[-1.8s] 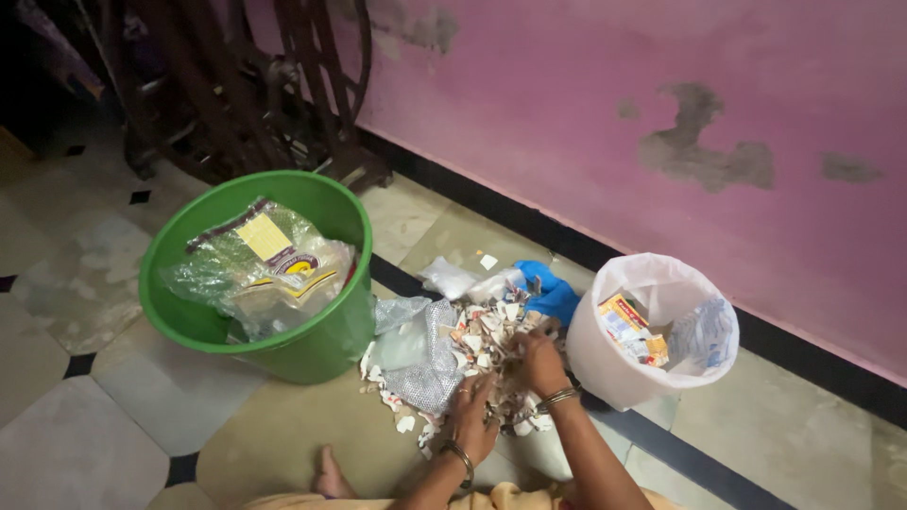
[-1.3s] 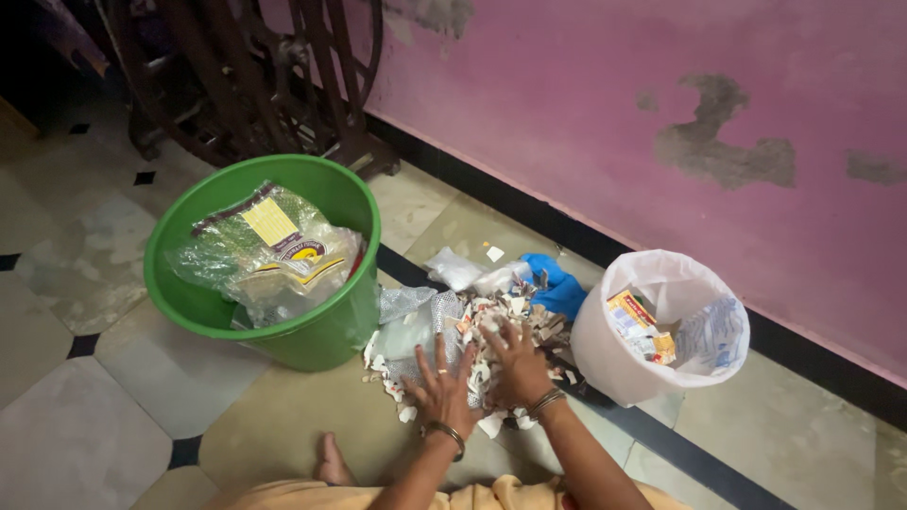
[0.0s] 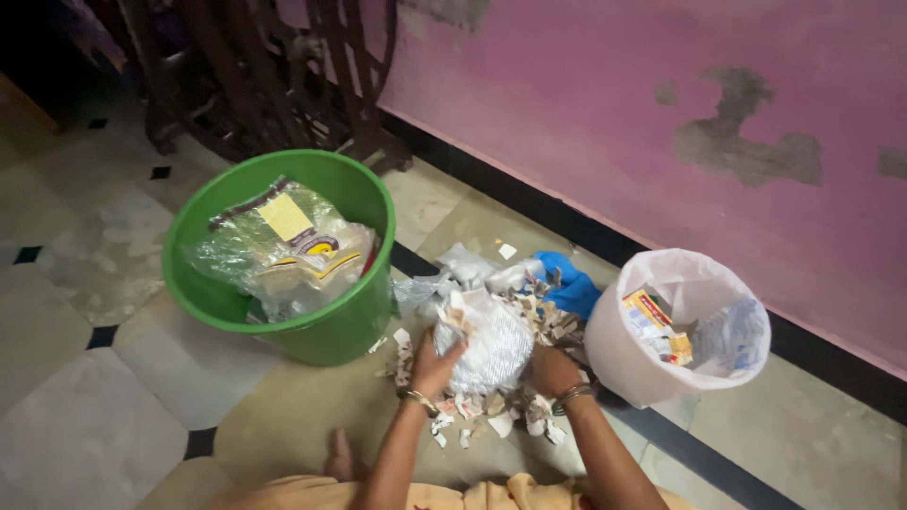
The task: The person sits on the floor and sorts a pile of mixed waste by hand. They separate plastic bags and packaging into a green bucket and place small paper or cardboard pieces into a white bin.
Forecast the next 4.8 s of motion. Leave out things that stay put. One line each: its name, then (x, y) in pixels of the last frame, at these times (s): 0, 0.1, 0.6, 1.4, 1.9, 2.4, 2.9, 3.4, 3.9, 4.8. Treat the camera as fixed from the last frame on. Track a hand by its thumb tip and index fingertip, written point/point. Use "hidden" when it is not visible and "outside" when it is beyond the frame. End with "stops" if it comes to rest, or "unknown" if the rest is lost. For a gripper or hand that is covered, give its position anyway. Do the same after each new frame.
green plastic bucket: (283, 256) (283, 256) (283, 256) (283, 256) (283, 256) (283, 256) (283, 256) (184, 312) (236, 269) (353, 227)
blue plastic bag: (568, 283) (568, 283) (561, 267) (554, 358) stops
silvery bubble wrap sheet: (485, 343) (475, 338) (468, 334) (451, 362) stops
small white plastic bag: (516, 275) (516, 275) (516, 275) (516, 275) (516, 275) (516, 275) (516, 275) (516, 275) (516, 275) (481, 250)
translucent white plastic bag: (466, 264) (466, 264) (466, 264) (466, 264) (476, 277) (445, 355) (472, 367) stops
pile of torn paper scraps: (517, 368) (518, 356) (487, 366) stops
left hand: (466, 342)/(452, 321) (466, 354)/(417, 319) (461, 369)/(430, 327) (456, 267)/(421, 242) (448, 289)/(452, 280) (414, 377)/(406, 363) (392, 329)/(355, 292) (257, 360)/(221, 336) (313, 322)/(292, 306) (356, 342)/(330, 319)
right hand: (525, 369)/(529, 353) (553, 342)/(561, 323) (557, 308)/(552, 281) (540, 329)/(537, 313) (556, 313)/(546, 298) (519, 310)/(519, 305) (493, 313)/(488, 294) (439, 378)/(425, 340) (444, 376)/(433, 342) (470, 287)/(470, 266)

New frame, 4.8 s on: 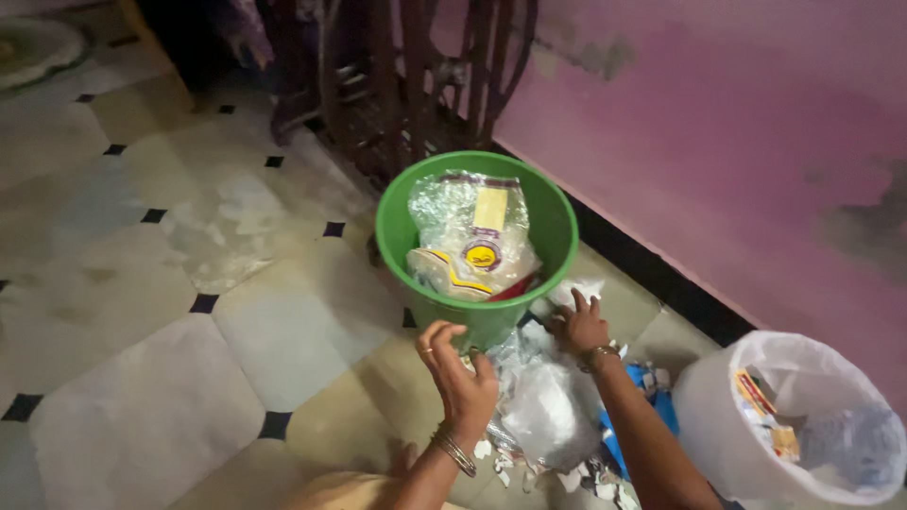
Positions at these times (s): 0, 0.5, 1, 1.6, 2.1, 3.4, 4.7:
small white plastic bag: (571, 295) (571, 292) (557, 392) (565, 386) (556, 377) (472, 244) (501, 242)
left hand: (472, 356)/(458, 328) (468, 356)/(463, 337) (562, 428)/(546, 365) (539, 388)/(547, 394) (553, 390)/(531, 346) (441, 321)/(435, 291) (432, 319)/(407, 297)
right hand: (553, 329)/(555, 309) (584, 314)/(583, 298) (579, 419)/(577, 403) (583, 400)/(585, 385) (599, 401)/(591, 384) (483, 281)/(485, 250) (483, 280)/(481, 248)

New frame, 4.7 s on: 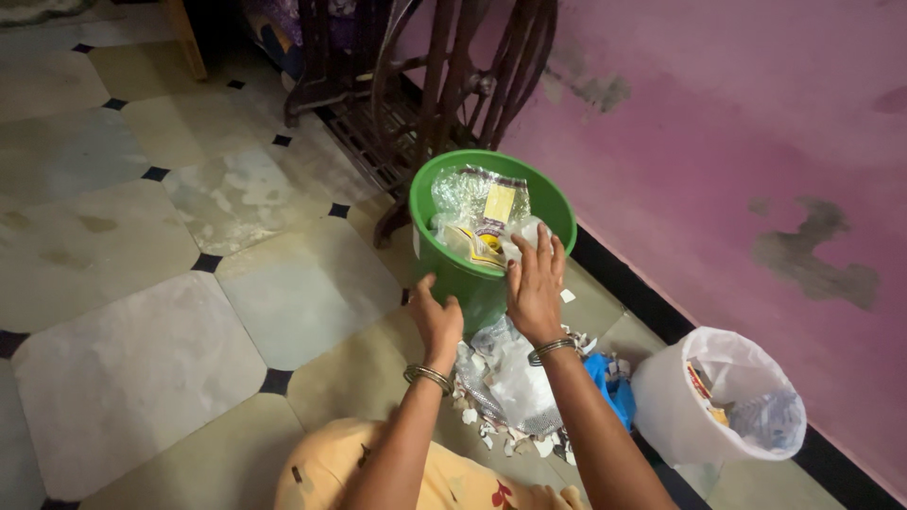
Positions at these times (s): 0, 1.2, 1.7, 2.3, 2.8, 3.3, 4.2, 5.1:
left hand: (449, 298)/(430, 276) (484, 282)/(476, 248) (494, 290)/(484, 252) (447, 320)/(441, 314) (490, 382)/(469, 350) (485, 366)/(476, 331) (481, 373)/(481, 340) (492, 367)/(505, 366)
right hand: (514, 264)/(516, 238) (536, 255)/(509, 249) (516, 262)/(516, 255) (519, 247)/(548, 229) (602, 374)/(605, 354) (538, 417)/(539, 382) (534, 347)/(536, 330) (532, 396)/(539, 388)

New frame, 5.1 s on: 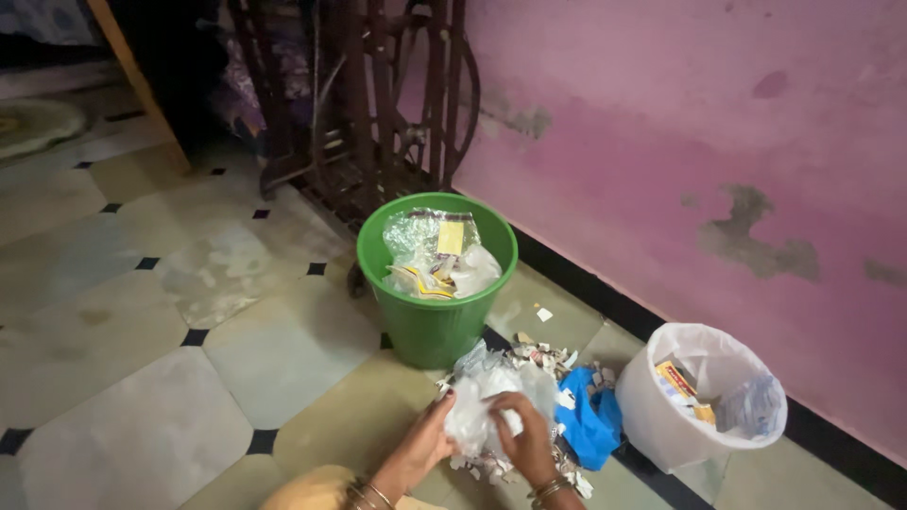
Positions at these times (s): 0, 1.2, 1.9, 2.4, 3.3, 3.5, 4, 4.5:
translucent white plastic bag: (505, 394) (505, 394) (505, 394) (505, 394) (505, 394) (505, 394) (494, 406) (486, 400)
small clear plastic wrapper: (469, 415) (482, 357) (441, 261) (431, 268) stops
left hand: (448, 394)/(466, 391) (464, 381)/(459, 347) (392, 324)/(380, 296) (409, 329)/(398, 298) (412, 335)/(412, 303) (412, 337)/(407, 307) (459, 391)/(465, 368) (462, 407)/(456, 398)
right hand: (493, 416)/(497, 407) (487, 377)/(486, 362) (437, 267)/(447, 254) (420, 275)/(436, 268) (421, 269)/(422, 239) (487, 276)/(491, 266) (486, 438)/(504, 404) (481, 439)/(495, 415)

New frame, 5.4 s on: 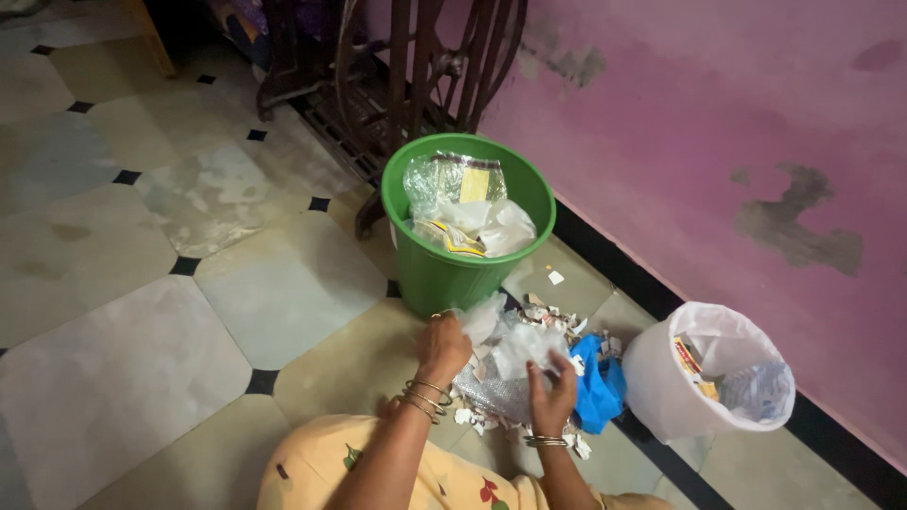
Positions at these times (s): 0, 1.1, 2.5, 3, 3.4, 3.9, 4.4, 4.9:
blue plastic bag: (598, 382) (598, 382) (598, 382) (599, 362) (642, 340) (649, 357) stops
silvery bubble wrap sheet: (499, 385) (499, 385) (499, 385) (532, 363) (529, 350) (521, 319) stops
translucent white plastic bag: (519, 341) (513, 354) (529, 359) (531, 353) (531, 353) (534, 364) (601, 339) (588, 353)
left hand: (464, 336)/(458, 324) (500, 344)/(480, 320) (522, 379)/(514, 333) (512, 383)/(533, 342) (507, 380)/(511, 368) (509, 339)/(499, 327) (507, 333)/(498, 318) (517, 343)/(514, 328)
right hand: (532, 367)/(550, 355) (506, 406)/(497, 376) (522, 385)/(522, 357) (575, 401)/(594, 344) (598, 381)/(609, 353) (540, 408)/(546, 342) (597, 366)/(600, 353) (603, 366)/(618, 369)

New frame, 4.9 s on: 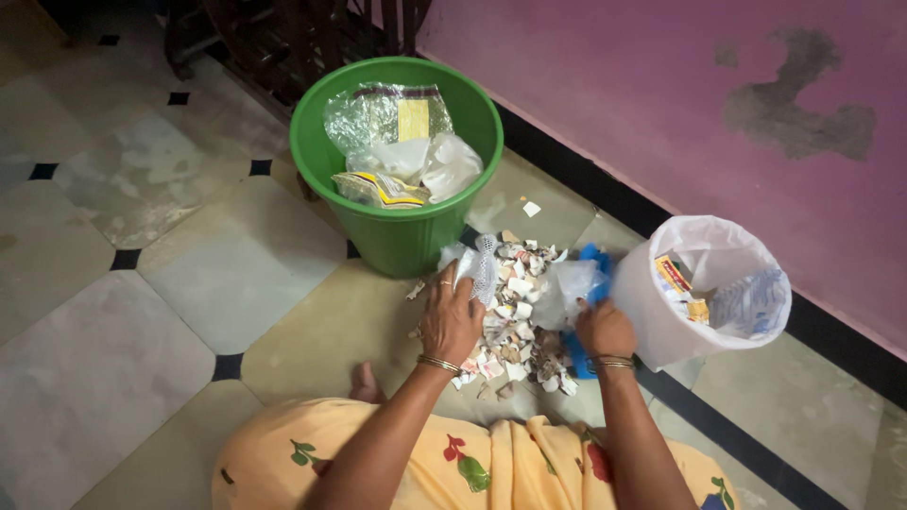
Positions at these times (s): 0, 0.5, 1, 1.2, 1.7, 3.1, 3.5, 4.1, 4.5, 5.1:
blue plastic bag: (587, 319) (587, 319) (587, 319) (587, 319) (587, 319) (587, 319) (587, 319) (607, 286) (573, 247) (552, 260)
silvery bubble wrap sheet: (472, 272) (474, 296) (455, 276) (457, 285) (489, 323) (522, 301) (544, 300) stops
translucent white plastic bag: (567, 290) (563, 263) stops
pile of torn paper scraps: (512, 320) (505, 322) (514, 325) (512, 323) (503, 316) (485, 301) (477, 293) (494, 298) (488, 293) (465, 280)
left hand: (475, 301)/(468, 284) (472, 332)/(459, 302) (455, 306)/(441, 296) (464, 318)/(451, 294) (496, 349)/(520, 324) (502, 363)/(441, 304) (505, 349)/(462, 296) (447, 311)/(388, 300) (503, 326)/(468, 285) (525, 328)/(509, 279)
right hand: (582, 303)/(599, 303) (506, 369)/(511, 314) (545, 314)/(550, 305) (554, 300)/(556, 290) (519, 318)/(524, 285) (500, 294)/(523, 235) (516, 283)/(507, 259) (557, 295)/(589, 258) (514, 308)/(512, 283) (563, 271)/(558, 272)

